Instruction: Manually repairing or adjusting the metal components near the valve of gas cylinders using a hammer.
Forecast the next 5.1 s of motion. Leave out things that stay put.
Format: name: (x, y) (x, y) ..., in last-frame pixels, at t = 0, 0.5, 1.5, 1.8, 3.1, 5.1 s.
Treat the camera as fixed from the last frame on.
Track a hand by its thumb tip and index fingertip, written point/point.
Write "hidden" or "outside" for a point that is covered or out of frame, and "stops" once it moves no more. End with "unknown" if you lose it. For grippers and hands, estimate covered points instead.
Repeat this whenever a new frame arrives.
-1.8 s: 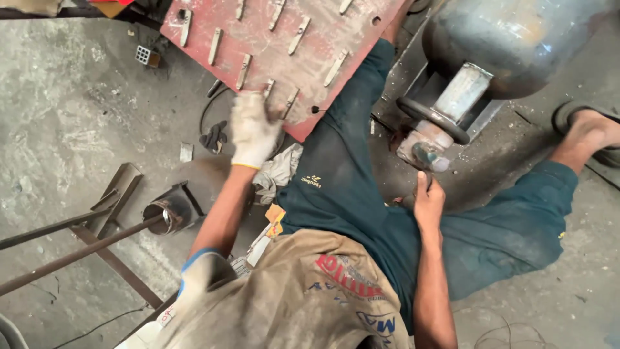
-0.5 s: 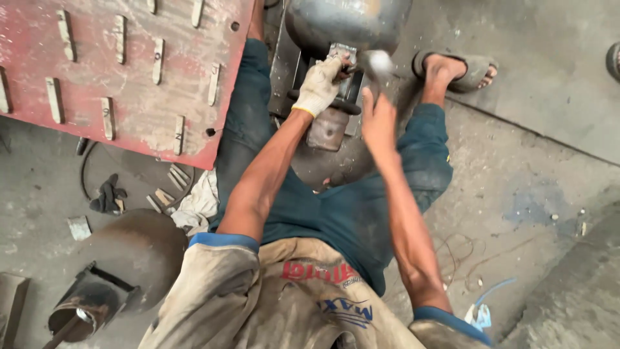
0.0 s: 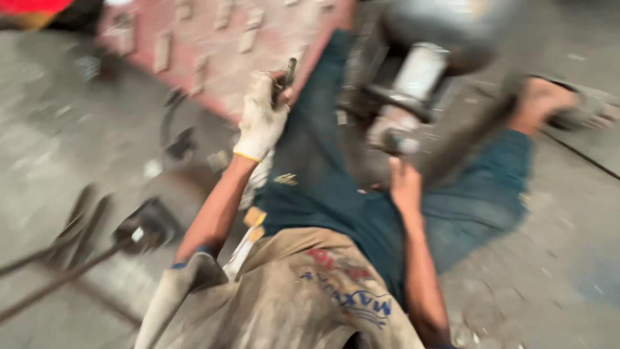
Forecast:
short-handled hammer: (398, 145) (381, 157) (398, 160) (462, 151) (500, 80) (467, 83)
grey gas cylinder marked 201: (446, 27) (446, 27) (453, 14) (456, 32) outside (458, 32)
steel number punch 1: (289, 75) (226, 110) stops
steel number punch 5: outside outside outside outside outside (435, 76)
left hand: (290, 93)/(284, 76) (298, 103)/(288, 85) (355, 57)/(359, 63) (369, 79)/(363, 76) (376, 81)/(374, 78) (418, 84)/(431, 75)
right hand: (391, 161)/(391, 162) (379, 172)/(379, 175) (390, 178)/(384, 187) (440, 169)/(435, 175) (466, 98)/(468, 107) (509, 126)/(523, 139)

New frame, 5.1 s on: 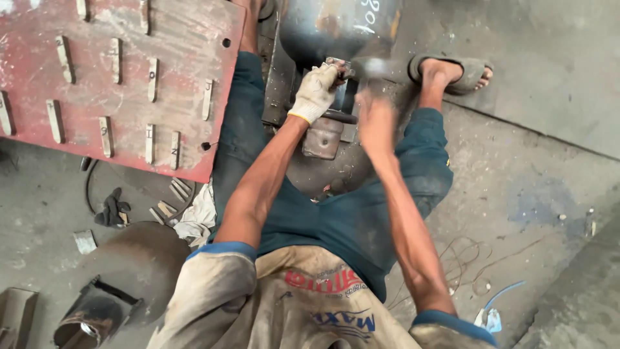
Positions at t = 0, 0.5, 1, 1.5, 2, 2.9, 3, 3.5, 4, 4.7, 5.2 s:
short-handled hammer: (371, 72) (337, 146) (350, 144) (341, 151) (423, 96) (341, 147) (343, 149) (345, 156) (338, 150) (408, 82) (332, 166)
steel number punch 5: (344, 73) (262, 32) (211, 44) stops
steel number punch 6: (144, 15) (144, 15) (158, 9) (338, 74) (342, 86) (204, 22) (167, 20) (164, 39) stops
steel number punch 7: (82, 9) (82, 9) (82, 9) (82, 9) (82, 9) (82, 9) (82, 9) (116, 15) (345, 70) (352, 86) (223, 31)
left hand: (334, 83)/(342, 73) (256, 47)/(253, 35) (160, 63)/(140, 45) (334, 75)/(336, 68) (330, 93)/(341, 80) (214, 35)/(203, 24) (179, 28)/(168, 24) (115, 22)/(94, 5) (334, 79)/(339, 69) (339, 95)/(349, 80) (230, 46)/(224, 30)
right hand: (415, 98)/(429, 106) (331, 162)/(336, 165) (346, 160)/(347, 172) (340, 167)/(338, 175) (397, 130)/(399, 142) (337, 164)/(338, 165) (341, 166)/(342, 172) (343, 171)/(347, 172) (336, 169)/(338, 178) (362, 107)/(361, 115) (331, 182)/(333, 189)

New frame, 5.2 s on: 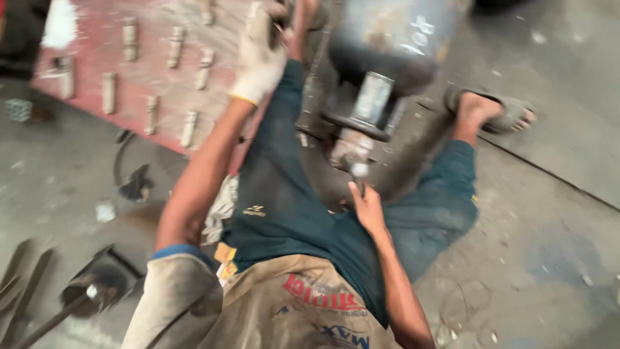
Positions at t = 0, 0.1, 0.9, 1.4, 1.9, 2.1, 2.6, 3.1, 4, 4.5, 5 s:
short-handled hammer: (356, 170) (376, 172) (389, 169) (369, 169) (438, 146) outside (393, 159) (382, 168) (406, 161) (432, 118) (401, 165)
steel number punch 7: (288, 14) outside outside stops
steel number punch 4: (130, 39) (130, 39) (169, 32) (398, 99) (396, 107) (398, 104) (372, 88) (152, 44) (186, 46) stops
steel number punch 0: (204, 69) (204, 69) (204, 69) (204, 69) (204, 69) (204, 69) (204, 69) (204, 69) (401, 112) (399, 107) (310, 73)
left hand: (287, 32)/(285, 15) (246, 2)/outside (177, 43)/(157, 23) (380, 103)/(386, 87) (374, 111)/(394, 99) (376, 108)/(395, 96) (360, 89)/(366, 73) (161, 52)/(143, 37) (389, 108)/(398, 105) (381, 116)/(395, 108) (297, 85)/(298, 73)
right hand: (352, 185)/(353, 193) (367, 185)/(366, 191) (387, 184)/(381, 196) (368, 185)/(365, 192) (425, 170)/(418, 180) (561, 193)/(513, 181) (388, 173)/(386, 175) (379, 183)/(381, 192) (401, 178)/(399, 187) (443, 149)/(447, 160) (392, 178)/(393, 184)

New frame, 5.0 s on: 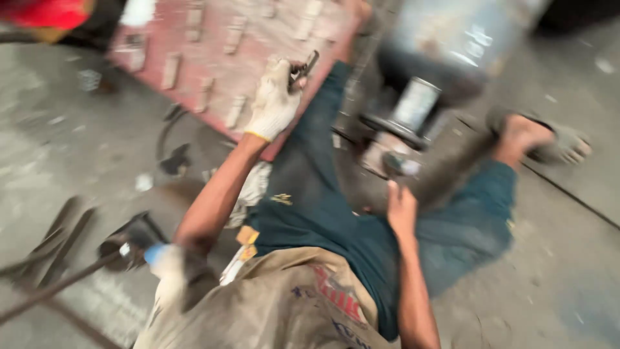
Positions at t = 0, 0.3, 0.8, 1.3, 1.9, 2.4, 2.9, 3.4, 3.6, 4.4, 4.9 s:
short-handled hammer: (398, 167) (391, 160) (383, 158) (435, 148) (423, 148) (408, 157) (395, 160) (397, 160) (402, 158) (441, 132) (367, 158)
steel number punch 0: (307, 64) (256, 64) stops
steel number punch: (233, 35) (222, 33) (324, 60) (401, 117) (391, 96) (235, 35) (225, 54) stops
steel number punch 3: (278, 92) (278, 92) (278, 92) (278, 92) (278, 92) (278, 92) (305, 92) (408, 110) (406, 113) (406, 115) (273, 91)
left hand: (297, 79)/(298, 67) (243, 66)/(231, 48) (317, 67)/(321, 48) (384, 120)/(398, 112) (376, 117)/(393, 100) (234, 55)/(231, 35) (302, 105)/(298, 86) (393, 112)/(407, 94) (386, 116)/(408, 100) (388, 124)/(406, 116) (274, 101)/(271, 89)
right hand: (389, 179)/(390, 186) (385, 177)/(380, 187) (376, 175)/(375, 186) (421, 172)/(418, 181) (405, 173)/(407, 171) (401, 174)/(399, 185) (390, 175)/(393, 182) (390, 175)/(389, 181) (395, 173)/(395, 183) (419, 152)/(420, 161) (375, 174)/(387, 167)

